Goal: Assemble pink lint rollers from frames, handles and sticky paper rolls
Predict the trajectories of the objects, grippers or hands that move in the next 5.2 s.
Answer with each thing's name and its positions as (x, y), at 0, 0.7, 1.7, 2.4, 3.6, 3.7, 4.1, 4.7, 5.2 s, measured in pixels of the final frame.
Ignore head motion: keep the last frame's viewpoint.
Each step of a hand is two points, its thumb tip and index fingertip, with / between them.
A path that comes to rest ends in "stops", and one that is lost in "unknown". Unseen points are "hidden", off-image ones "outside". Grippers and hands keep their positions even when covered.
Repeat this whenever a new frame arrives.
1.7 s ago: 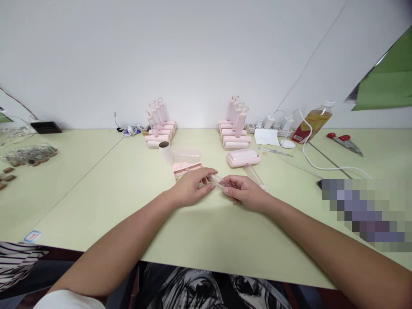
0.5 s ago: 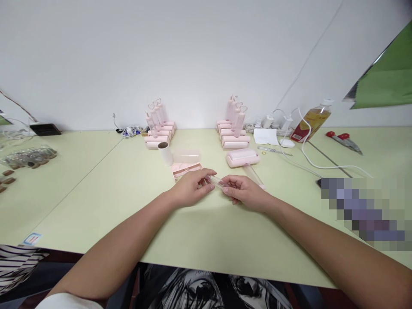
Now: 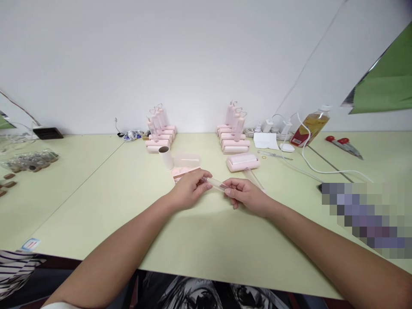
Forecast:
clear tube handle: (215, 184) (217, 178) (217, 206) (215, 195) (222, 187) (222, 189) (216, 188) (195, 174) (196, 174)
pink handle cap with loop: hidden (235, 180) (228, 203) (227, 193) hidden hidden (224, 195) (222, 189) (222, 188)
left hand: (210, 184)/(212, 179) (206, 175)/(205, 177) (223, 210)/(221, 208) (223, 200)/(224, 190) (215, 184)/(212, 180) (219, 193)/(219, 186) (216, 195)/(214, 193) (198, 181)/(192, 184) (199, 181)/(193, 183)
right hand: (223, 190)/(222, 191) (234, 175)/(235, 193) (224, 208)/(233, 226) (225, 195)/(234, 212) (225, 192)/(236, 198) (225, 194)/(236, 199) (223, 199)/(228, 205) stops

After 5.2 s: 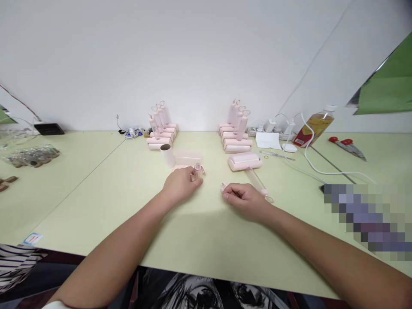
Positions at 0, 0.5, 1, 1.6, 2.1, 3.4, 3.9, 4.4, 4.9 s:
left hand: (200, 179)/(194, 181) (204, 183)/(197, 185) (204, 183)/(197, 186) (205, 185)/(198, 187) (207, 188)/(200, 190) stops

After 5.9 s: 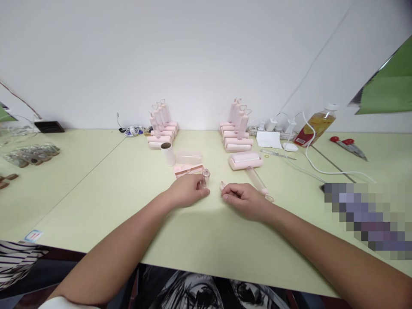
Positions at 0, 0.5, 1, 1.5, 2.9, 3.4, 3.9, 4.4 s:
pink handle cap with loop: (223, 185) (222, 186) (222, 186) (223, 186) (223, 186) (223, 186) (216, 185) (214, 185)
pink roller frame: (190, 171) (190, 171) (190, 171) (190, 171) (190, 171) (191, 169) (201, 168) (200, 168)
left hand: (208, 191)/(200, 191) (208, 193)/(200, 193) (209, 193)/(199, 193) (209, 193)/(200, 193) (203, 187)/(202, 181) (178, 173)/(177, 174) (189, 178)/(193, 172) (214, 190)/(210, 184)
right hand: (225, 197)/(225, 202) (224, 197)/(225, 202) (224, 197)/(225, 202) (224, 197)/(225, 202) (226, 190)/(227, 196) (231, 184)/(230, 188) (227, 195)/(219, 190) (226, 200)/(214, 189)

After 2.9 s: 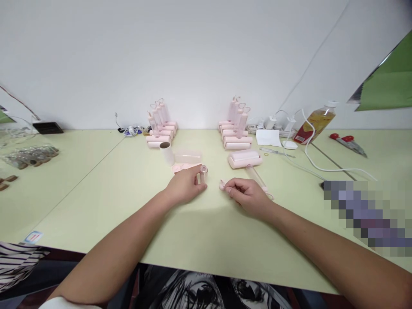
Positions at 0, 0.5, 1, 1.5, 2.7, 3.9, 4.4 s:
clear tube handle: (203, 175) (204, 178) (204, 178) (212, 178) (163, 157) stops
pink handle cap with loop: (222, 185) (222, 185) (215, 184) stops
pink roller frame: (188, 168) (190, 168) (201, 167) (199, 167) (199, 167) (187, 173) (192, 171)
left hand: (203, 186)/(202, 181) (177, 172)/(176, 173) (188, 178)/(193, 171) (213, 189)/(210, 183) (171, 166)/(165, 167) (179, 178)/(170, 182) (186, 176)/(180, 179)
right hand: (226, 189)/(227, 195) (230, 183)/(229, 187) (226, 194)/(218, 189) (225, 199)/(213, 188) (225, 196)/(217, 190) stops

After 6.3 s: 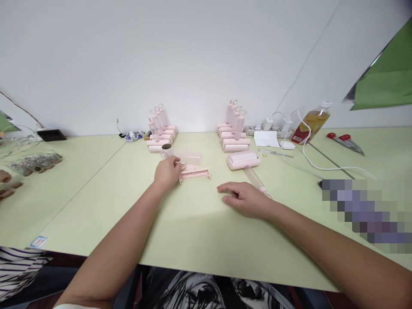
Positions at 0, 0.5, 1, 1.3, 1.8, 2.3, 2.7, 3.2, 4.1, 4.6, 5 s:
pink roller frame: (194, 173) (196, 172) (212, 182) (214, 179) (212, 180) (212, 180) (212, 181) (212, 181) (212, 179) (215, 174) (213, 175)
left hand: (179, 164)/(180, 162) (188, 169)/(187, 168) (199, 183)/(201, 185) (201, 180)/(205, 182) (204, 176)/(205, 167) (204, 180)/(198, 167) (201, 181)/(195, 168) (199, 179)/(193, 169) (202, 185)/(199, 175) (201, 186)/(198, 179) (192, 180)/(194, 172)
right hand: (225, 197)/(218, 192) (225, 198)/(217, 192) (226, 187)/(224, 179) (226, 185)/(224, 181) (225, 190)/(228, 194) (225, 189)/(227, 194) (225, 189)/(228, 193) (224, 191)/(226, 194) (225, 190)/(226, 193) (226, 186)/(227, 188) (225, 189)/(223, 188)

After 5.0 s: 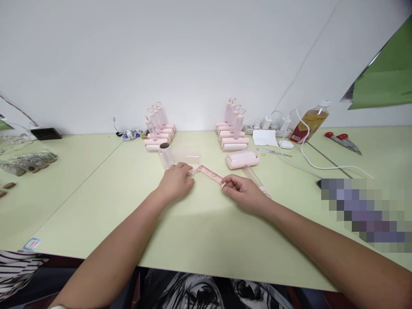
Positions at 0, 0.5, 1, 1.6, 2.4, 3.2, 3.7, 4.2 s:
small pink end disc: hidden hidden (204, 186) (207, 182) (201, 177) stops
left hand: (191, 179)/(193, 171) (197, 192)/(198, 182) (206, 217)/(207, 187) (215, 212)/(211, 183) (209, 200)/(206, 179) (209, 202)/(208, 181) stops

